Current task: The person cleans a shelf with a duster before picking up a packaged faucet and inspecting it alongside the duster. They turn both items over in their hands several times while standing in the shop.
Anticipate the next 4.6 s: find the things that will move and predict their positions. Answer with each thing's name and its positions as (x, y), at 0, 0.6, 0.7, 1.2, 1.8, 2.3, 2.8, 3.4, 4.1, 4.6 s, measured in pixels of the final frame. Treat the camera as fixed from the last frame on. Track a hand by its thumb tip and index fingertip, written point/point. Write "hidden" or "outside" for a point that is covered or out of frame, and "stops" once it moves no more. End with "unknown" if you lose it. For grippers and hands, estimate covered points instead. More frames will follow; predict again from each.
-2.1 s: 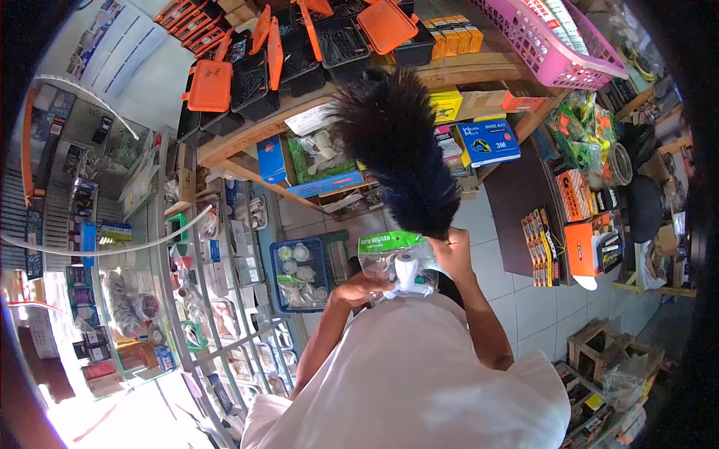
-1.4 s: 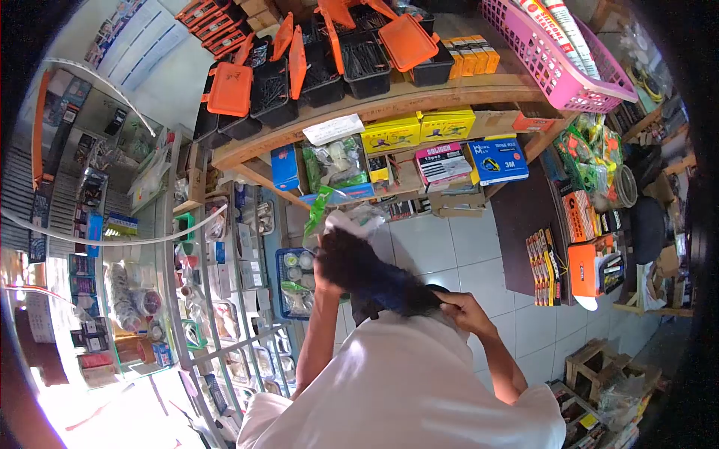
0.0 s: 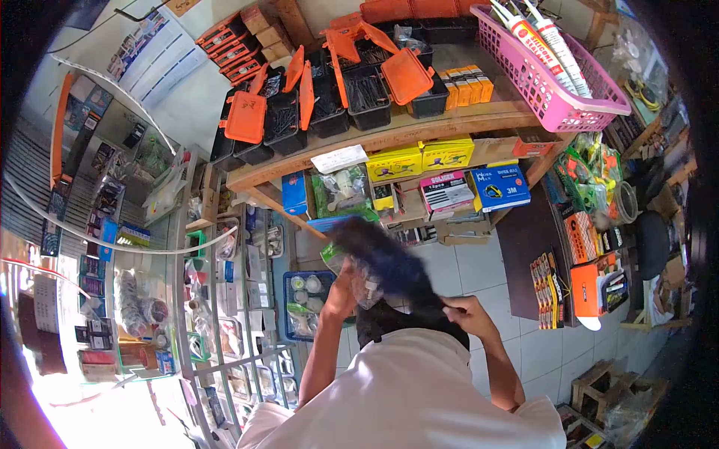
black feather duster with pink handle: (391, 267) (369, 290) (390, 252) (384, 263) (370, 292) (373, 291) (358, 264) (348, 238) (335, 255) (343, 254)
packaged white faucet with green header: (354, 275) (367, 241) (354, 268) (348, 266) (328, 239) (325, 232) (313, 246) (297, 264) (280, 266) (279, 270)
left hand: (348, 266)/(365, 251) (352, 279)/(352, 255) (346, 265)/(349, 249) (331, 262)/(348, 251) (293, 263)/(318, 239) (298, 263)/(320, 243) (308, 265)/(339, 249) (264, 271)/(292, 246) (268, 265)/(298, 239) (263, 273)/(297, 243)
right hand: (445, 307)/(439, 294) (435, 309)/(431, 298) (436, 310)/(432, 299) (430, 313)/(428, 303) (431, 314)/(427, 308) (440, 309)/(436, 300) (417, 298)/(414, 289) (406, 282)/(406, 284) (404, 292)/(404, 292) (408, 296)/(408, 296)

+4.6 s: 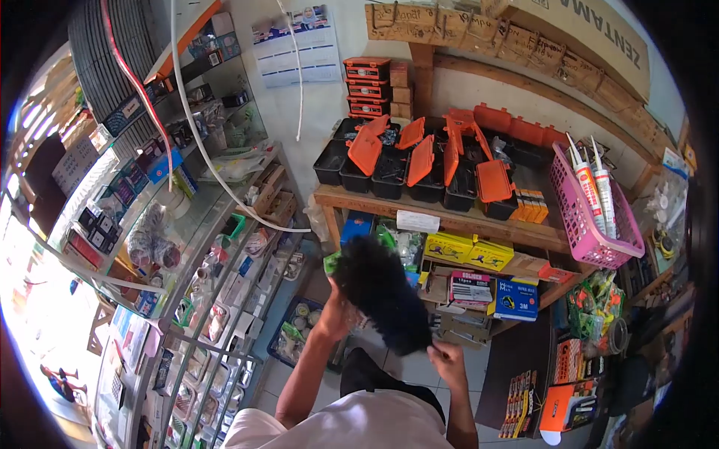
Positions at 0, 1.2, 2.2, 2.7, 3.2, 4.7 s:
black feather duster with pink handle: (388, 295) (457, 241) (382, 212) (323, 305) (382, 309) (378, 304)
packaged white faucet with green header: (339, 281) (368, 257) (361, 265) (358, 268) (326, 254) (387, 260)
left hand: (329, 275)/(362, 268) (326, 261)/(358, 245) (369, 283)/(388, 278) (335, 278)/(357, 270) (317, 266)/(339, 251) (369, 274)/(374, 258)
right hand: (426, 350)/(425, 350) (433, 313)/(437, 312) (409, 290)/(416, 280) (390, 343)/(385, 322) (435, 351)/(429, 335) (435, 337)/(429, 325)

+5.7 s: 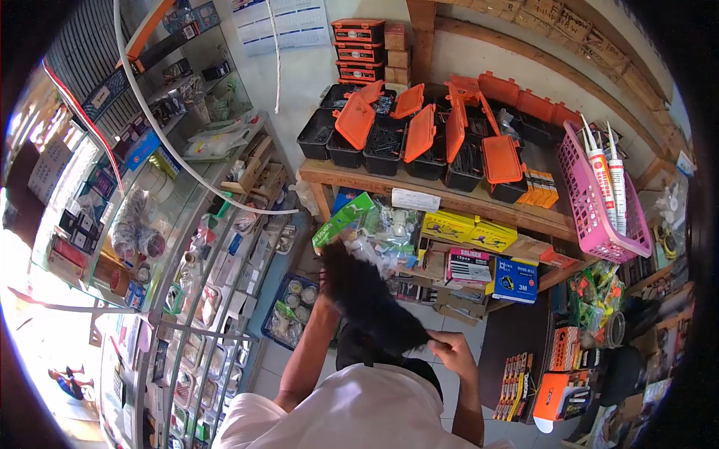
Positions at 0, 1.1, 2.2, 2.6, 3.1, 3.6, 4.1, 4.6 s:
black feather duster with pink handle: (373, 303) (381, 307) (431, 271) (402, 297) (385, 301) (492, 132) (475, 135) (475, 135)
packaged white faucet with green header: (359, 236) (348, 234) (383, 271) (408, 255) (379, 245) (349, 268) (338, 270) (344, 229)
left hand: (331, 256)/(340, 233) (314, 250)/(345, 236) (344, 256)/(378, 247) (363, 267)/(376, 254) (332, 263)/(364, 257) (307, 262)/(341, 252) (300, 264)/(324, 257) (334, 229)/(343, 221)
right hand: (430, 341)/(427, 327) (436, 349)/(432, 341) (452, 338)/(455, 348) (450, 340)/(455, 351) (442, 335)/(445, 345) (493, 195)/(500, 172) (502, 195)/(512, 180) (416, 299)/(415, 288)

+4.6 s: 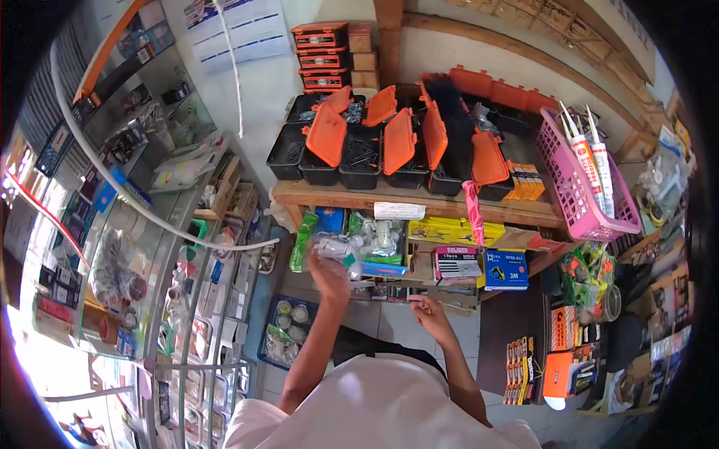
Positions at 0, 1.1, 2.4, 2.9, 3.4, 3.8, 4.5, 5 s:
packaged white faucet with green header: (328, 249) (375, 237) stops
packaged cream faucet with green header: (279, 345) (279, 345) (279, 345) (272, 336) (271, 350) (301, 342) (339, 336) (388, 309)
left hand: (317, 252)/(325, 241) (359, 242)/(344, 217) (297, 350)/(292, 343) (283, 335)/(283, 332) (275, 355)/(275, 349) (286, 353)/(286, 346) (305, 319)/(289, 297) (324, 322)/(322, 299)
right hand: (412, 309)/(409, 299) (394, 319)/(391, 312) (394, 349)/(394, 346) (384, 359)/(386, 359) (411, 358)/(412, 360) (348, 351)/(344, 344) (363, 339)/(352, 332) (416, 322)/(394, 321)

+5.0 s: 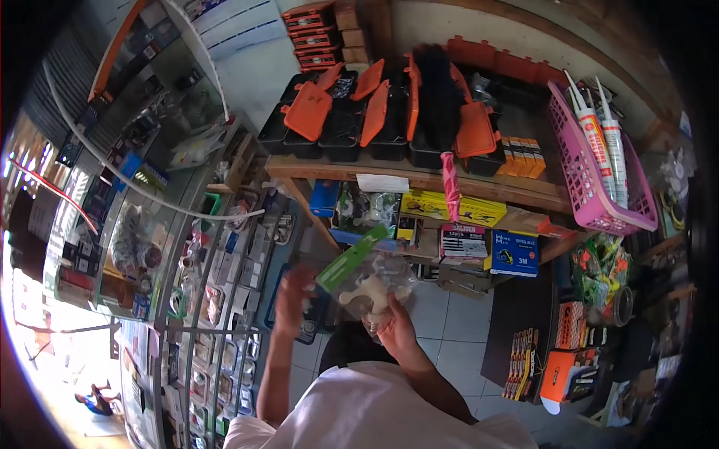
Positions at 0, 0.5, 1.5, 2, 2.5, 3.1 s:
black feather duster with pink handle: (440, 107) (440, 107) (344, 270) (369, 266) (350, 273) (358, 256)
packaged cream faucet with green header: (368, 281) (347, 275) (297, 209) (291, 227) (295, 233) (304, 250)
left hand: (297, 287)/(303, 266) (325, 276)/(342, 267) (287, 228)/(303, 217) (278, 228)/(298, 215) (281, 239)/(304, 232) (284, 243)/(314, 240)
right hand: (393, 297)/(374, 294) (435, 274)/(411, 274) (394, 351)/(394, 343) (398, 358)/(398, 342) (399, 348)/(397, 332) (397, 338)/(397, 323)

